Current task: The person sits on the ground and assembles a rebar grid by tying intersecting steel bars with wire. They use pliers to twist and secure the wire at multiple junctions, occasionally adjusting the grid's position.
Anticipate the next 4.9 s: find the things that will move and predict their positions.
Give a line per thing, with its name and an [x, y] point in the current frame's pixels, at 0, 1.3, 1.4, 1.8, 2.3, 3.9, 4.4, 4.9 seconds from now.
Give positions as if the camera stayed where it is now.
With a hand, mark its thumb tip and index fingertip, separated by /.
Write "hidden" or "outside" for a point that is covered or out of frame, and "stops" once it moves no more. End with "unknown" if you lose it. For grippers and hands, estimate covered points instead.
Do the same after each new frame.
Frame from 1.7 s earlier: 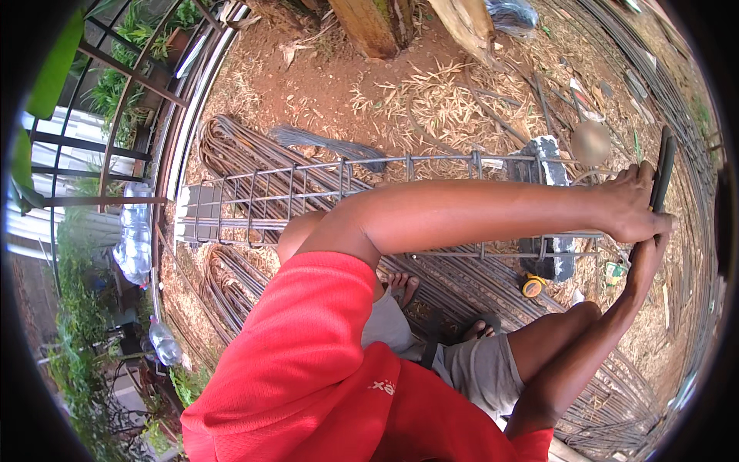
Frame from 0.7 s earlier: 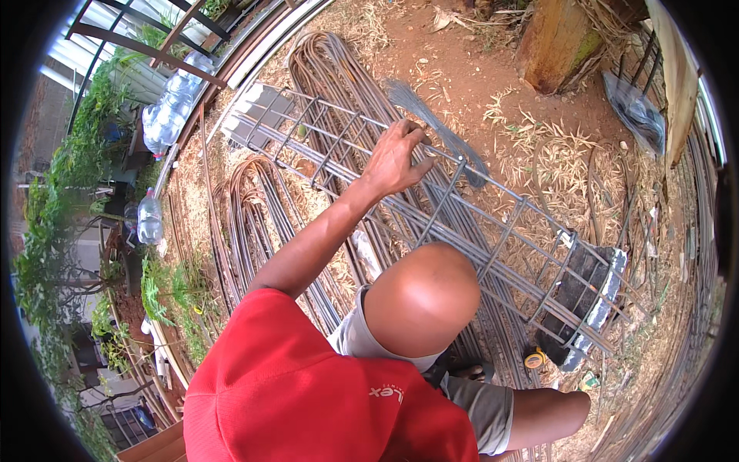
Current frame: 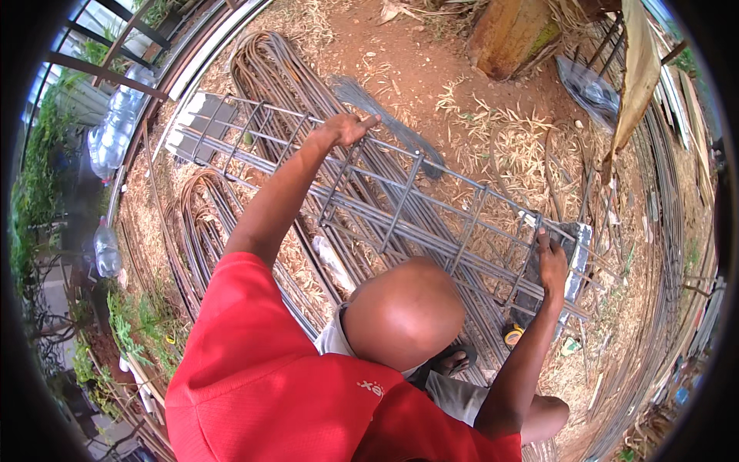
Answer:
rebar cage with rectangular stirrups: [395, 196] [390, 143] [384, 144] [458, 219] [448, 232] [373, 188] [384, 202] [447, 229]
left hand: [379, 118]/[354, 139] [334, 72]/[310, 112] [331, 86]/[309, 122] [290, 126]/[280, 154] [277, 169]/[278, 185] [339, 163]/[334, 183] [332, 164]/[330, 182] [329, 156]/[322, 152]
right hand: [546, 232]/[546, 246] [623, 263]/[607, 262] [608, 259]/[596, 255] [559, 295]/[548, 306] [624, 291]/[602, 312] [538, 271]/[526, 283] [530, 266]/[517, 280] [596, 289]/[574, 288]

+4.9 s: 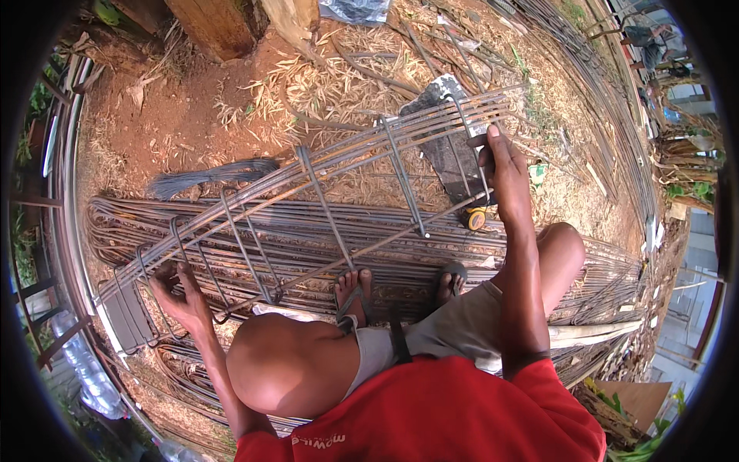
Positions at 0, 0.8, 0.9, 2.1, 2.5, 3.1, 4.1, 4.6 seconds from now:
rebar cage with rectangular stirrups: [323, 208] [337, 192] [337, 192] [340, 192] [343, 178] [353, 167] stops
short piece of thin tie wire: hidden hidden hidden hidden hidden hidden [487, 195] [524, 228]
left hand: [184, 264]/[178, 266] [230, 254]/[229, 246] [232, 260]/[232, 253] [255, 314]/[245, 301] [390, 200]/[386, 192] [475, 194]/[467, 198] [471, 197]/[462, 207] [471, 196]/[461, 204]
right hand: [495, 130]/[474, 147] [548, 153]/[536, 160] [540, 155]/[530, 163] [480, 191]/[470, 198] [482, 188]/[472, 196] [482, 185]/[474, 186] [484, 191]/[483, 194] [511, 226]/[517, 215]

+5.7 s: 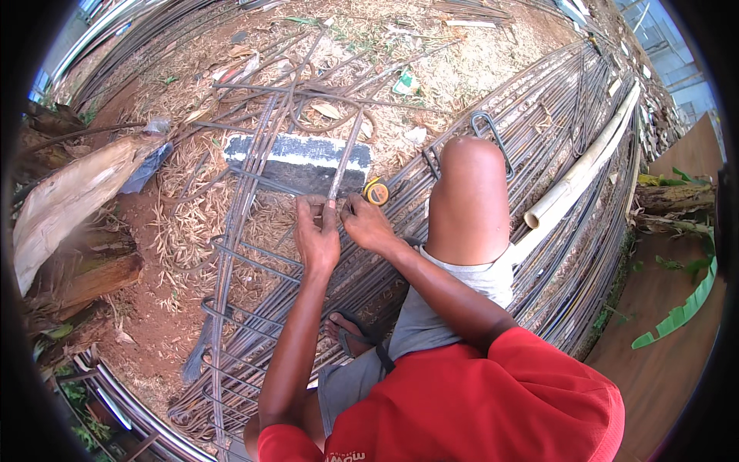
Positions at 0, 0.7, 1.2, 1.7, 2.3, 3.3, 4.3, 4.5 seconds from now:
rebar cage with rectangular stirrups: [266, 248] [260, 261] [260, 259] [257, 258] stops
short piece of thin tie wire: [341, 204] [347, 216] [349, 215] [344, 222] [339, 206] stops
left hand: [331, 205]/[322, 203] [340, 205]/[339, 208] [338, 200]/[334, 199] [335, 196]/[337, 209] [327, 206]/[321, 207] [322, 196]/[312, 192] [334, 200]/[331, 199] [340, 209]/[336, 203]
right hand: [345, 211]/[351, 208] [350, 219]/[349, 228] [362, 218]/[362, 225] [352, 229]/[355, 235] [351, 205]/[349, 208] [337, 198]/[334, 200] [335, 210]/[331, 205] [338, 209]/[331, 207]

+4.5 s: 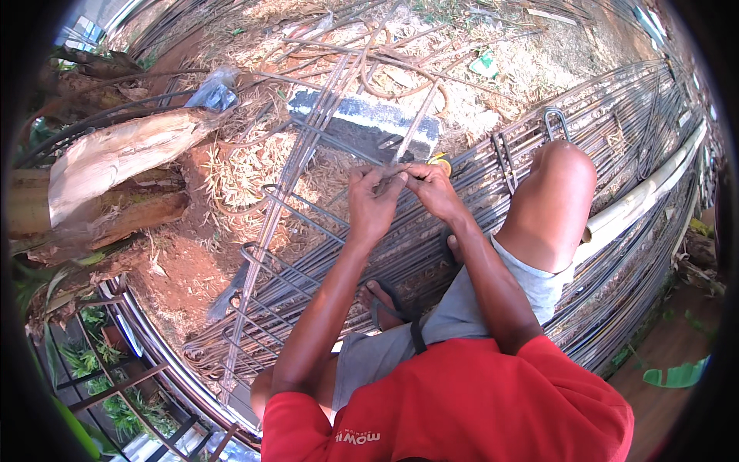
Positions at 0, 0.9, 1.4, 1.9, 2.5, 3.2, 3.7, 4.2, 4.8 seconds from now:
rebar cage with rectangular stirrups: [304, 217] [302, 235] [301, 234] [297, 235] [302, 241] [298, 255] [298, 239] stops
short piece of thin tie wire: [398, 171] [394, 172] [397, 173] [396, 172] [399, 167] [401, 182] [385, 220] [382, 173] [396, 164]
left hand: [400, 178]/[397, 171] [395, 180]/[379, 171] [397, 184]/[377, 175] [383, 170]/[388, 169] [390, 164]/[390, 166] [403, 177]/[398, 166] [395, 177]/[395, 173] [395, 174]/[395, 168] [396, 160]/[393, 157]
right hand: [398, 178]/[391, 174] [400, 175]/[402, 174] [402, 172]/[406, 168] [401, 172]/[404, 169] [405, 169]/[411, 173] [411, 194]/[406, 178] [407, 173]/[415, 157] [409, 168]/[413, 160] [398, 169]/[412, 166]

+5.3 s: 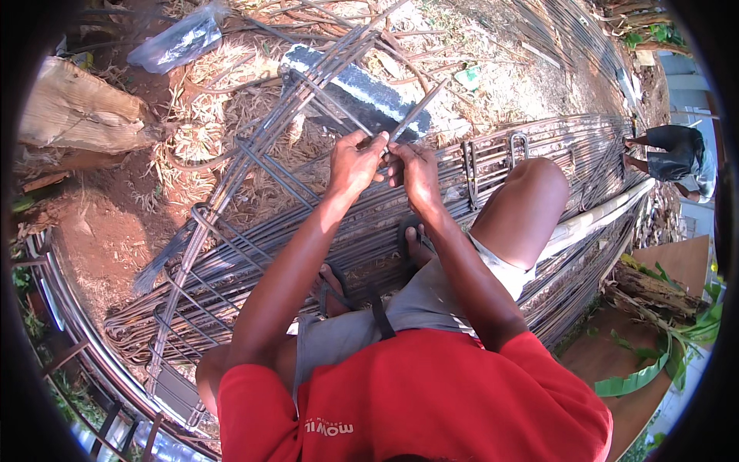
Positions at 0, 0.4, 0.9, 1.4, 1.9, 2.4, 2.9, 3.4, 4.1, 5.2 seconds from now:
rebar cage with rectangular stirrups: [277, 196] [268, 190] [268, 194] [257, 213] [253, 212] [254, 213] [253, 219] [252, 216] [253, 225] [239, 240]
long-handled steel pliers: [470, 173] [470, 173] [470, 173] [561, 167] [467, 130] [419, 177] [426, 184] [409, 198] [416, 181] [426, 201]
short piece of thin tie wire: [387, 147] [382, 154] [381, 155] [390, 150] [394, 144] [405, 146] [406, 144] [397, 148] [403, 149] [404, 151]
left hand: [387, 133]/[382, 147] [386, 137]/[378, 157] [383, 138]/[376, 155] [391, 133]/[386, 144] [394, 130]/[392, 138] [398, 128]/[392, 135] [399, 128]/[391, 138] [396, 128]/[390, 142] [402, 130]/[391, 139] [440, 188]/[453, 155]
right hand: [394, 141]/[388, 159] [590, 135]/[584, 131] [481, 191]/[486, 193] [553, 151]/[555, 155] [468, 120]/[470, 124] [452, 177]/[435, 153] [429, 187]/[443, 176] [417, 206]/[425, 196] [424, 175]/[445, 179] [458, 198]/[458, 181]

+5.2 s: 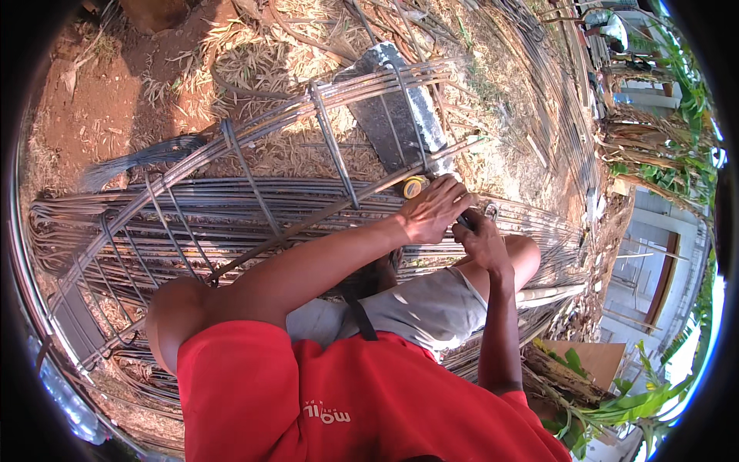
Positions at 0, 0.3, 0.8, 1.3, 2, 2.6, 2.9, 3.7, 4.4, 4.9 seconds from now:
long-handled steel pliers: [462, 216] [468, 207] [458, 221] [488, 158] [405, 132] [522, 264] [540, 308] [442, 449] outside outside
left hand: [446, 214]/[470, 193] [463, 203]/[466, 196] [456, 211]/[455, 209] [470, 145]/[461, 128] [404, 38]/[396, 35] outside outside outside unknown
right hand: [457, 227]/[458, 214] [466, 213]/[476, 216] [453, 221]/[455, 226] [471, 155]/[471, 140] [416, 139]/[406, 134] [513, 282]/[520, 276] [529, 327]/[535, 322] outside/[447, 451] outside outside

